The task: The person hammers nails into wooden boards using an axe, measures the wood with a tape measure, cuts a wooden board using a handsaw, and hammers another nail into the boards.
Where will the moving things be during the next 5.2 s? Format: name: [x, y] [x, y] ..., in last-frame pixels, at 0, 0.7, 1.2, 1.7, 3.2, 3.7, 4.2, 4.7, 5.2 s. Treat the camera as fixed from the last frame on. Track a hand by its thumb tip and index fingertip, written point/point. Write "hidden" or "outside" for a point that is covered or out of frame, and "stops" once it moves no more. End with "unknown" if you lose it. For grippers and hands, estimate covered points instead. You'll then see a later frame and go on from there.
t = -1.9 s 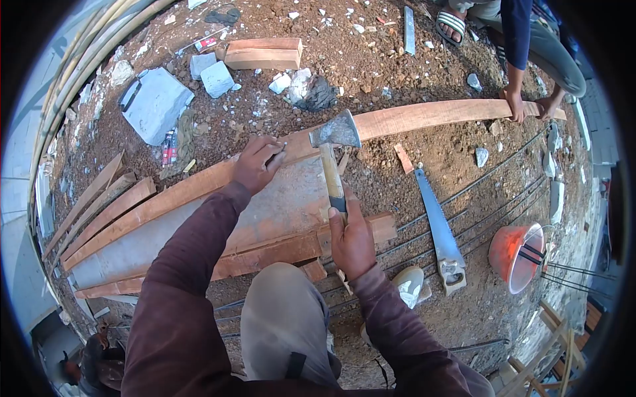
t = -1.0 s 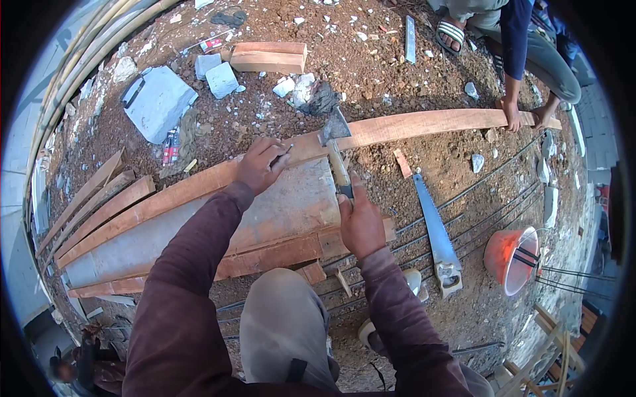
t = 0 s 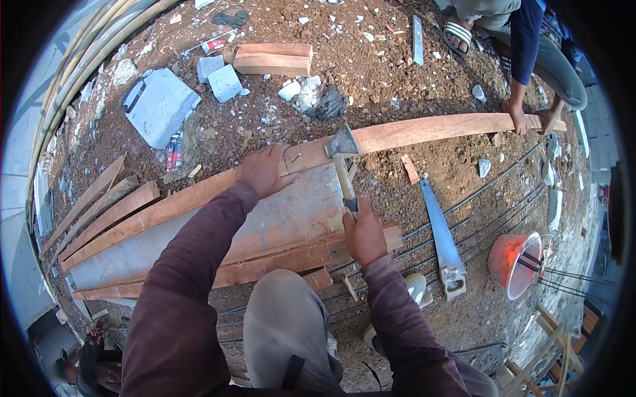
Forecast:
axe with wooden handle: [344, 177] [323, 178] [348, 170] [406, 153] [326, 175] [396, 145] [492, 192] [315, 186] [323, 166]
right hand: [347, 213]/[355, 193] [326, 217]/[341, 187] [340, 210]/[355, 187] [359, 201]/[363, 198] [323, 206]/[336, 206] [359, 189]/[368, 190] [354, 193]/[364, 190] [324, 211]/[336, 211] [316, 202]/[329, 202]

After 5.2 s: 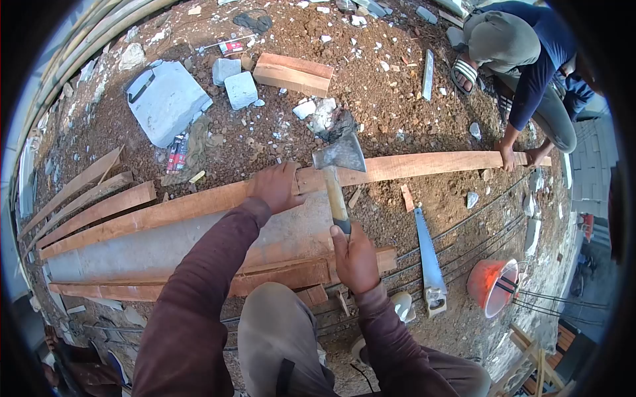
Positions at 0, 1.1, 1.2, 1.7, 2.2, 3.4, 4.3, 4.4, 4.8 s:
axe with wooden handle: [335, 191] [352, 184] [383, 185] [411, 320] [417, 322] stops
metal nail: hidden hidden hidden hidden hidden [512, 295] [380, 216] [344, 189] [337, 175]
left hand: [301, 195]/[295, 166] [304, 197]/[296, 167] [306, 197]/[299, 166] [296, 191]/[291, 165] [292, 190]/[289, 165] [322, 197]/[321, 158] [384, 215]/[378, 207] [347, 184]/[343, 178] [339, 172]/[336, 167]
right hand: [336, 228]/[344, 228] [348, 221]/[358, 223] [392, 226]/[401, 225] [415, 339]/[421, 335] [499, 298]/[496, 297] [503, 295]/[501, 297] [431, 319]/[440, 312] [421, 331]/[434, 324] [417, 339]/[424, 334]

